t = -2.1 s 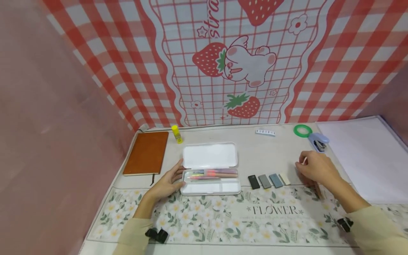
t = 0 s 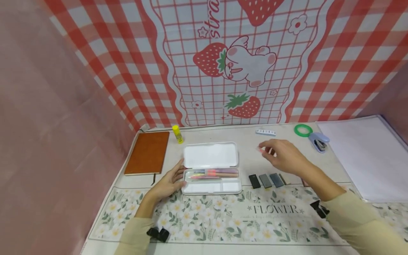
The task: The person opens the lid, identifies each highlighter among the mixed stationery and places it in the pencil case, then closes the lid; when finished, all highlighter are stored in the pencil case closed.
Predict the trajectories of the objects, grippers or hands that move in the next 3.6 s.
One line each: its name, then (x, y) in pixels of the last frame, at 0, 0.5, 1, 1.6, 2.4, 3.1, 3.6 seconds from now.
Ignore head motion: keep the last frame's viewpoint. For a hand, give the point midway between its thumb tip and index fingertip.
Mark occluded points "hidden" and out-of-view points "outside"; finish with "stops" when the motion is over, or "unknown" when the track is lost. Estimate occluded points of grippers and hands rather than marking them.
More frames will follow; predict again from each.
pale pink highlighter: (271, 162) (231, 164) (220, 173) (218, 173) (220, 174) hidden hidden
left hand: (185, 169) (185, 169) (185, 169) (185, 169) (185, 170) (180, 160) (191, 176)
right hand: (259, 152) (220, 160) (209, 170) (211, 176) (235, 151) (238, 166) (229, 177)

